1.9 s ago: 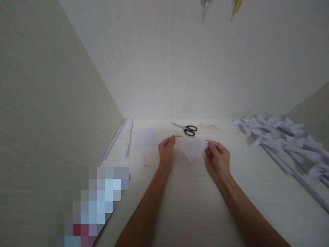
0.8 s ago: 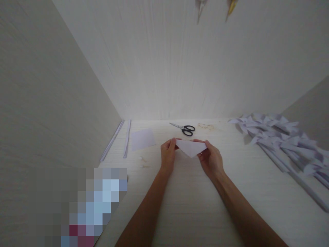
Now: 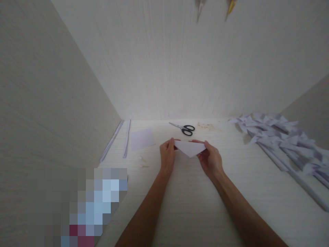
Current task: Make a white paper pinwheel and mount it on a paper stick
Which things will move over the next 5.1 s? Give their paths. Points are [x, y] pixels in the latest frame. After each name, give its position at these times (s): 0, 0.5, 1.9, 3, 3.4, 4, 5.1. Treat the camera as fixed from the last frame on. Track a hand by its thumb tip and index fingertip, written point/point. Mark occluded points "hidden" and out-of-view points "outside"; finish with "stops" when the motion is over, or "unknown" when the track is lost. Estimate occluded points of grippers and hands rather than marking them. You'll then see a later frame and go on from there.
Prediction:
left hand: [174, 138]/[180, 141] [172, 135]/[179, 139] [175, 138]/[179, 143] [190, 145]/[187, 145] [192, 146]/[188, 145] [181, 140]/[188, 144] [192, 145]/[189, 143]
right hand: [204, 140]/[196, 142] [204, 138]/[196, 141] [202, 139]/[197, 144] [194, 146]/[199, 143] [194, 146]/[201, 144] [196, 145]/[203, 144] [201, 142]/[200, 142]

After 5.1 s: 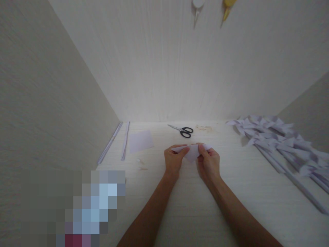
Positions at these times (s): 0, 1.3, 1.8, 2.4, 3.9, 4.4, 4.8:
folded white paper triangle: [192, 152] [189, 152] [188, 154] [187, 154] [178, 147] [187, 154] [186, 153]
left hand: [190, 147]/[188, 145] [186, 145]/[184, 144] [186, 146]/[180, 143] [183, 145]/[183, 144] [174, 142]/[172, 141] [188, 147]/[184, 146] [171, 139]/[184, 145]
right hand: [199, 144]/[198, 145] [202, 144]/[199, 143] [196, 145]/[194, 144] [193, 147]/[196, 147] [208, 143]/[213, 143] [191, 148]/[189, 149] [193, 147]/[192, 149]

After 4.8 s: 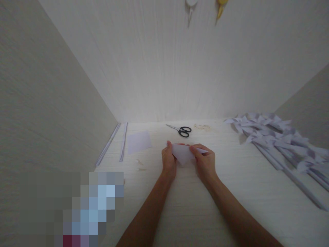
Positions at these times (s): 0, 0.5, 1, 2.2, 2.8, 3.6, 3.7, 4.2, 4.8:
folded white paper triangle: [184, 152] [186, 151] [188, 154] [183, 151] [185, 149] [183, 140] [183, 140] [182, 138] [187, 148]
left hand: [169, 139]/[182, 145] [174, 141]/[182, 143] [187, 146]/[186, 149] [172, 140]/[179, 145] [172, 140]/[175, 140] [169, 137]/[178, 142] [175, 139]/[180, 145] [178, 141]/[180, 144] [171, 138]/[190, 151]
right hand: [191, 147]/[190, 148] [194, 145]/[194, 146] [191, 147]/[191, 147] [206, 140]/[198, 142] [199, 142]/[202, 153] [200, 145]/[198, 143] [199, 147]/[196, 145] [202, 141]/[201, 144] [208, 140]/[208, 149]

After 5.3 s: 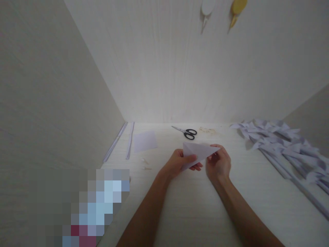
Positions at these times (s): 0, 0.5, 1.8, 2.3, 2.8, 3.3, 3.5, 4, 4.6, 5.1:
folded white paper triangle: [195, 152] [160, 147] [180, 140] [188, 143] [190, 145] stops
black-handled scissors: [185, 132] [185, 132] [213, 159] [207, 178] stops
left hand: [197, 156]/[199, 161] [164, 143]/[163, 147] [184, 144]/[185, 148] [189, 150]/[191, 157] [190, 151]/[191, 158] stops
right hand: [214, 146]/[214, 148] [204, 151]/[211, 159] [211, 167]/[208, 170] [208, 186]/[216, 199] [208, 185]/[217, 199] [209, 185]/[221, 199] stops

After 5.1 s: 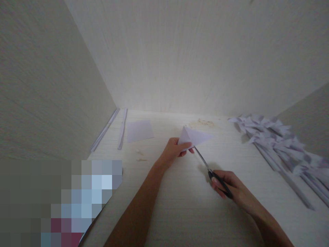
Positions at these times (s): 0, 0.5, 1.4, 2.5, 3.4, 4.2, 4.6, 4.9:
right hand: [210, 178]/[220, 191] [207, 175]/[217, 190] [209, 174]/[216, 189] [220, 172]/[215, 191] [221, 170]/[218, 190] stops

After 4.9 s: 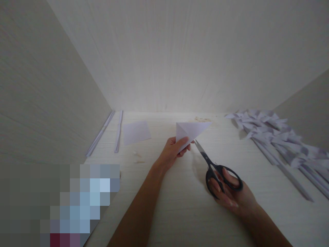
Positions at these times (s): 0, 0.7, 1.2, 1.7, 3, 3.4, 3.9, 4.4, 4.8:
folded white paper triangle: [188, 132] [187, 132] [188, 133] [187, 133] [187, 132] [184, 130] [173, 125] stops
black-handled scissors: [211, 165] [211, 165] [213, 166] [213, 167] [213, 164] [222, 158] [206, 131] [190, 124] [189, 124]
left hand: [188, 137]/[192, 144] [188, 137]/[193, 144] [188, 138]/[192, 146] [189, 138]/[191, 146] [188, 137]/[193, 143] [185, 135]/[192, 139] [177, 131]/[182, 132] stops
right hand: [221, 169]/[218, 189] [221, 170]/[218, 188] [221, 167]/[220, 190] [220, 166]/[222, 189] [220, 165]/[221, 185] [226, 160]/[222, 173] [208, 139]/[211, 144] [195, 127]/[196, 126] [196, 127]/[196, 125]

